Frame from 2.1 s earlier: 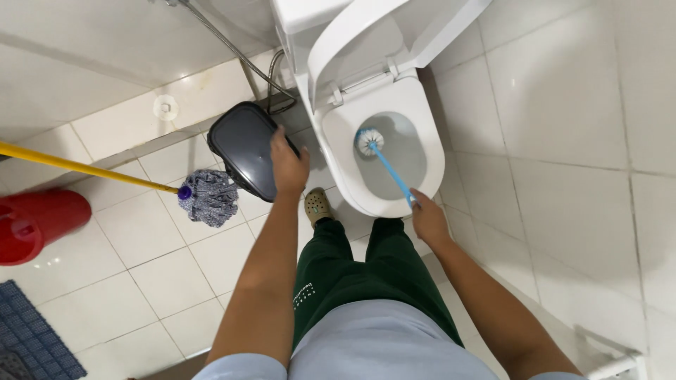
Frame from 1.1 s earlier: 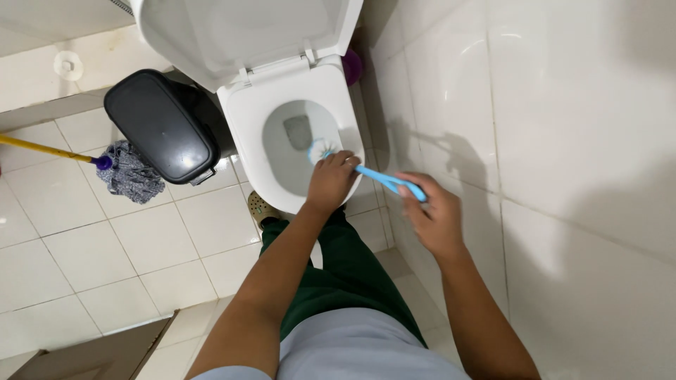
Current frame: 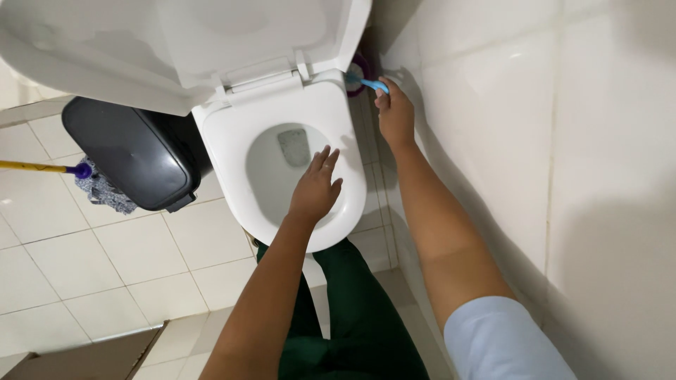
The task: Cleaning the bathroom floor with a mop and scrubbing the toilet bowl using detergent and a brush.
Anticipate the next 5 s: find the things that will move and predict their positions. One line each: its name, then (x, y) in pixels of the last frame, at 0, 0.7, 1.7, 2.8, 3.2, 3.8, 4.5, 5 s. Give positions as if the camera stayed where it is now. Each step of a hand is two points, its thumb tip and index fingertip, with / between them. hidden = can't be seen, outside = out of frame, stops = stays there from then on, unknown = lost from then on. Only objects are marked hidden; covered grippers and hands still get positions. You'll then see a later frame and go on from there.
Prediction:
blue toilet brush: (367, 82) (412, 76) stops
purple cloth: hidden hidden hidden outside outside outside outside (138, 285)
left hand: (338, 181)/(335, 150) (282, 232)/(284, 196) outside outside outside unknown
right hand: (381, 90)/(382, 79) (362, 231)/(369, 216) outside outside outside unknown

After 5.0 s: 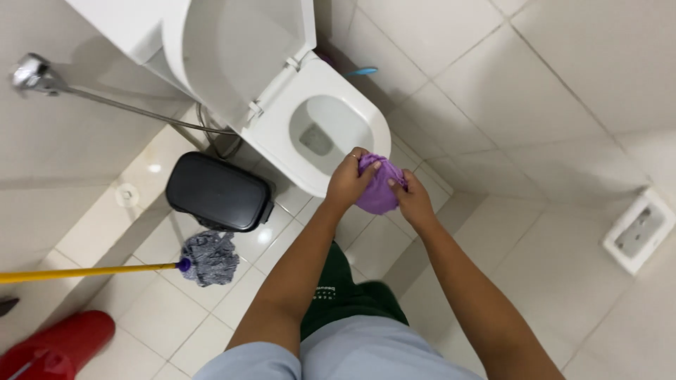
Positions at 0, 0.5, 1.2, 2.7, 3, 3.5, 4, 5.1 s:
blue toilet brush: (359, 72) (359, 72) (359, 72) (307, 84) (310, 90) (308, 90) (302, 82) hidden
purple cloth: (379, 184) (362, 109) (306, 109) (309, 112) (307, 115) (308, 114) (308, 114) (378, 121)
left hand: (378, 163)/(370, 164) (353, 109)/(347, 113) (329, 122)/(308, 110) (332, 130)/(314, 118) (329, 133)/(313, 119) (330, 131)/(313, 118) (325, 135)/(313, 119) (352, 207)/(330, 194)
right hand: (390, 183)/(390, 182) (367, 124)/(368, 112) (354, 119)/(356, 123) (307, 106)/(300, 100) (309, 110)/(307, 96) (309, 97)/(301, 96) (328, 103)/(322, 100) (384, 146)/(372, 129)

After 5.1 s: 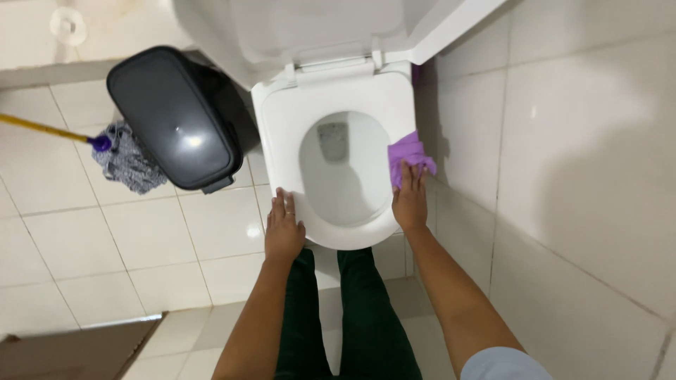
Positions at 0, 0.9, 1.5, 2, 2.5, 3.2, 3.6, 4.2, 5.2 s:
purple cloth: (410, 158) (285, 170) (317, 249) (331, 232) (322, 207) (285, 251) (275, 195) (416, 131) (379, 41)
white toilet lid: (327, 26) (327, 26) (327, 26) (327, 26) (327, 26) (327, 26) (327, 26) (327, 26) (314, 59)
left hand: (298, 223)/(287, 192) (261, 213)/(265, 183) (307, 267)/(309, 243) (332, 262)/(327, 239) (328, 236)/(318, 216) (282, 271)/(272, 244) (264, 216)/(264, 192) (392, 172)/(394, 138) (211, 85)/(174, 49)
right hand: (396, 185)/(400, 157) (287, 209)/(267, 199) (322, 279)/(312, 268) (336, 252)/(326, 241) (324, 223)/(309, 213) (293, 276)/(287, 254) (288, 225)/(273, 205) (435, 162)/(419, 137) (389, 6)/outside

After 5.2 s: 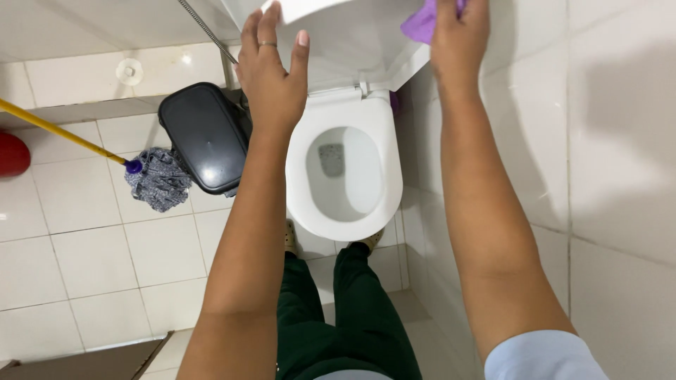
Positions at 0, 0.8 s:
purple cloth: (428, 21) (429, 261)
white toilet lid: (354, 37) (365, 170)
left hand: (305, 39)/(277, 9) (335, 233)/(313, 223)
right hand: outside (429, 252)/(434, 246)

